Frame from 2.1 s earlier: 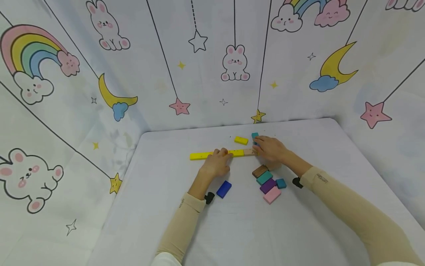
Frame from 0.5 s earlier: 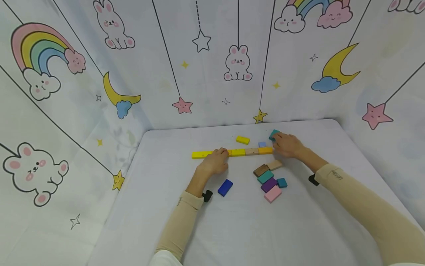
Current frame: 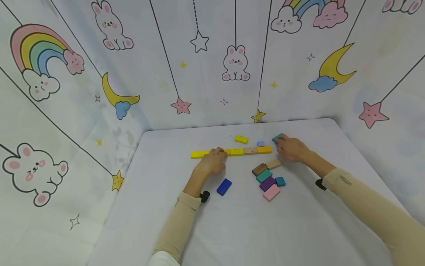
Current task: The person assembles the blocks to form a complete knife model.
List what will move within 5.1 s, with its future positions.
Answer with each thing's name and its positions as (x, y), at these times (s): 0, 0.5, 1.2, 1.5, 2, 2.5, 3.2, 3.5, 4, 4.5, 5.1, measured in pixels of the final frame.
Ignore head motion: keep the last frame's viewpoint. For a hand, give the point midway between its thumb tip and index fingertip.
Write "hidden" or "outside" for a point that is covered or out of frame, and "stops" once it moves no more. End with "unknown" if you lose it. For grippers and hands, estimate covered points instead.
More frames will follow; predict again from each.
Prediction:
teal rectangular block: (278, 137) (280, 143) (280, 149) (279, 151) (278, 153) (275, 155) (271, 157) (269, 158) (264, 158) (261, 159) (258, 160)
left hand: (227, 160) (225, 160) (219, 160) stops
right hand: (279, 143) (281, 148) (281, 155) (281, 157) (280, 158) (277, 160) (273, 163) (271, 164) (267, 166) (263, 166) (260, 167)

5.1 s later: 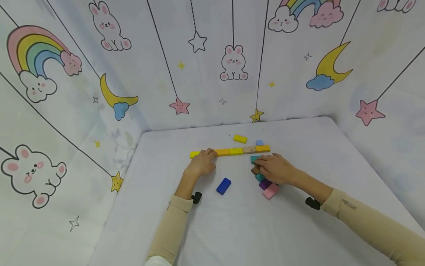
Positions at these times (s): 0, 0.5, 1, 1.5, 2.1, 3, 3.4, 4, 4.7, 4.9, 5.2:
teal rectangular block: (257, 159) (251, 160) (246, 160) (243, 161) (239, 160) (234, 160) (233, 159) (229, 158) stops
right hand: (259, 166) (253, 167) (249, 168) (245, 168) (241, 168) (237, 167) (235, 167) (231, 166) stops

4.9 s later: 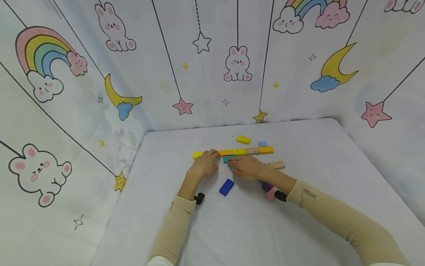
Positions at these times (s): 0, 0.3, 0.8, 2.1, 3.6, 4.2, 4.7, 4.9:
brown rectangular block: hidden hidden hidden hidden (262, 169) (259, 169) (254, 166) (252, 165)
right hand: (232, 167) (232, 166) (231, 166) (253, 167) (266, 177) (262, 176) (256, 173) (255, 172)

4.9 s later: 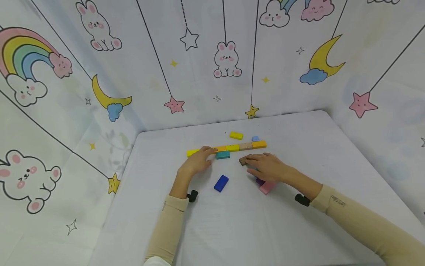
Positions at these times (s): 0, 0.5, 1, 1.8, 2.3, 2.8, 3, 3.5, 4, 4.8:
brown rectangular block: (246, 160) (244, 157) (242, 156) (240, 155) stops
right hand: (248, 167) (244, 164) (240, 162) (236, 161) (235, 160) (232, 159) (232, 159) (232, 160) (232, 160) (224, 185)

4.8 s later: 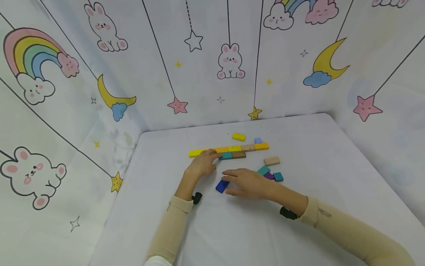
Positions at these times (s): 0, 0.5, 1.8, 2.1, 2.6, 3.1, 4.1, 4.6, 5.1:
dark blue rectangular block: (222, 185) (222, 184) (229, 181) (232, 178) (237, 173) (242, 171) (253, 163) (254, 161) (253, 159)
right hand: (225, 186) (223, 195) (231, 195) (233, 191) (238, 185) (244, 182) (251, 174) (251, 171) (250, 169)

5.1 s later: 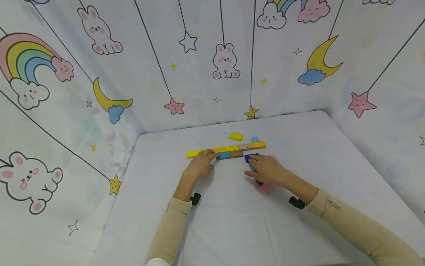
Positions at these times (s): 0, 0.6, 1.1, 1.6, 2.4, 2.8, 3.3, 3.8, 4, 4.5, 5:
small light blue block: (255, 139) (255, 139) (255, 139) (255, 139) (255, 139) (255, 139) (254, 139) (255, 138) (256, 138) (261, 136) (265, 137)
right hand: (248, 167) (248, 162) (248, 161) (247, 161) (247, 157) (250, 149) (252, 145) (254, 144) (255, 143) (259, 142) (263, 143)

